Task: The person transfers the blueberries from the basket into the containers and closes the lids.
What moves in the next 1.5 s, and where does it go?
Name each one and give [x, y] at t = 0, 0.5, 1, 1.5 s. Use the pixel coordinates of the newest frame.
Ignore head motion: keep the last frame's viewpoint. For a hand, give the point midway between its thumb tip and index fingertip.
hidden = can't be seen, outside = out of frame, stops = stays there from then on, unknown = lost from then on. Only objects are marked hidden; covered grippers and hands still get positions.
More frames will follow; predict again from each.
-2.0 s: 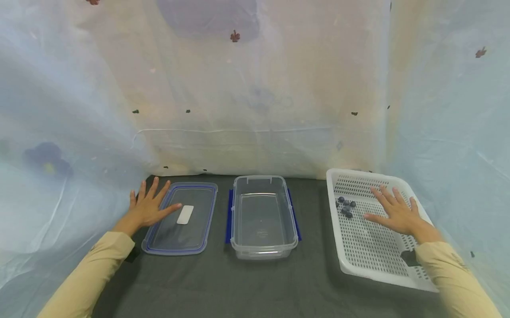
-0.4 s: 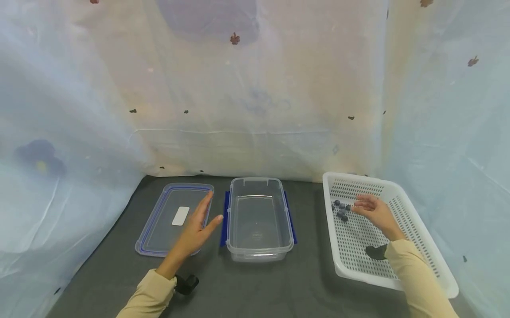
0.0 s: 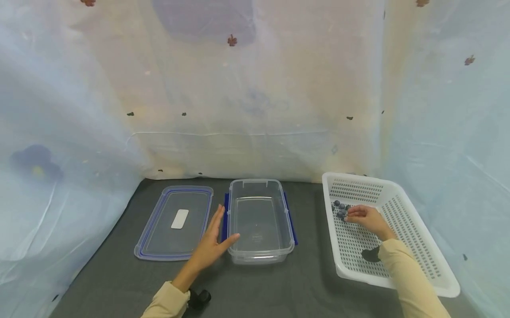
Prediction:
blueberry: [344, 218] [344, 217] [343, 210] [342, 184]
left hand: [226, 221] [236, 231] [237, 229] [239, 223]
right hand: [344, 216] [343, 221] [344, 211] [342, 187]

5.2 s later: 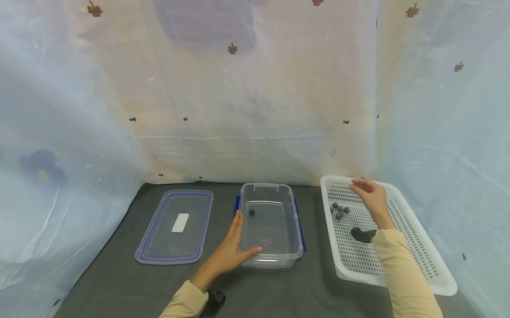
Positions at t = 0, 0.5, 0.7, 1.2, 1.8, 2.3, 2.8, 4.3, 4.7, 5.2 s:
blueberry: [340, 214] [340, 214] [340, 214] [342, 214] [345, 207] [341, 178] [298, 170] [256, 210] stops
right hand: [348, 184] [344, 209] [341, 214] [342, 218] [344, 204] [339, 180] [295, 171] [255, 209] [257, 190] [293, 163]

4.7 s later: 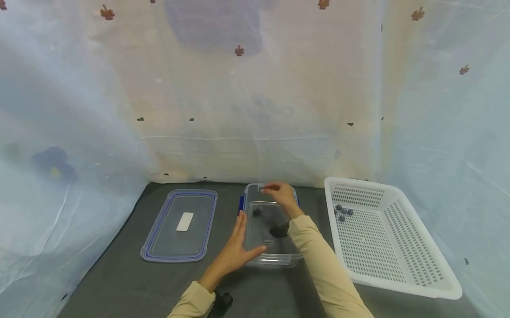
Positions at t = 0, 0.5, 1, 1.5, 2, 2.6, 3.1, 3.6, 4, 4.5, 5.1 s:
blueberry: [342, 218] [342, 218] [342, 218] [342, 218] [342, 216] [344, 205] [345, 180] [300, 168] [267, 180] [262, 197] [261, 207]
right hand: [261, 190] [297, 164] [339, 176] [344, 206] [341, 220] [344, 207] [343, 182] [298, 170] [265, 182] [258, 199] [259, 207]

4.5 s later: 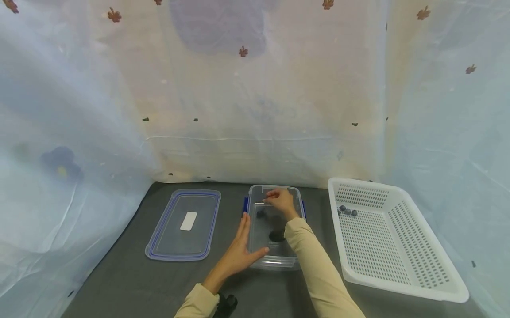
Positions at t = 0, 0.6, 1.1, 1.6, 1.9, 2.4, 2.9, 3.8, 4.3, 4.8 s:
blueberry: [265, 197] [264, 207] stops
blueberry: [354, 213] [354, 213] [354, 213] [354, 213] [354, 213] [354, 213] [354, 213] [354, 211] [355, 210] [359, 192]
right hand: [262, 200] [263, 207] [262, 200] [270, 176] [295, 169] [341, 177] [357, 202] [353, 215] [355, 214] [356, 194]

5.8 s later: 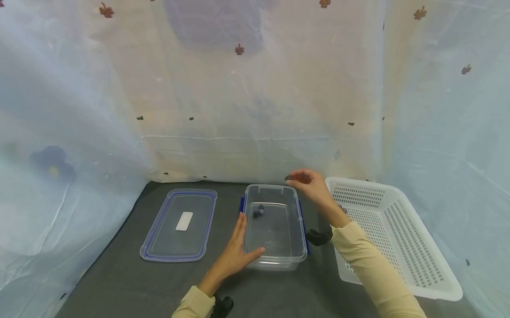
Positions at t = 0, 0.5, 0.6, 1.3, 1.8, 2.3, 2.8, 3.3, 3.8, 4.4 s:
blueberry: [288, 178] [263, 189] [262, 191] [256, 206] stops
right hand: [286, 179] [260, 190] [259, 192] [254, 207] [256, 205] [264, 183] [290, 169] [331, 171] [352, 186] [349, 203]

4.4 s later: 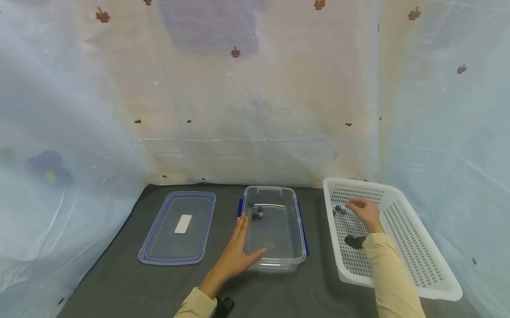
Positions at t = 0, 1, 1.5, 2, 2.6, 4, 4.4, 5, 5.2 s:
blueberry: [343, 211] [343, 211] [346, 199] [341, 184] [305, 176] [255, 204] [256, 208] stops
right hand: [347, 203] [343, 215] [344, 200] [340, 184] [303, 176] [254, 203] [254, 209] [254, 204] [255, 198]

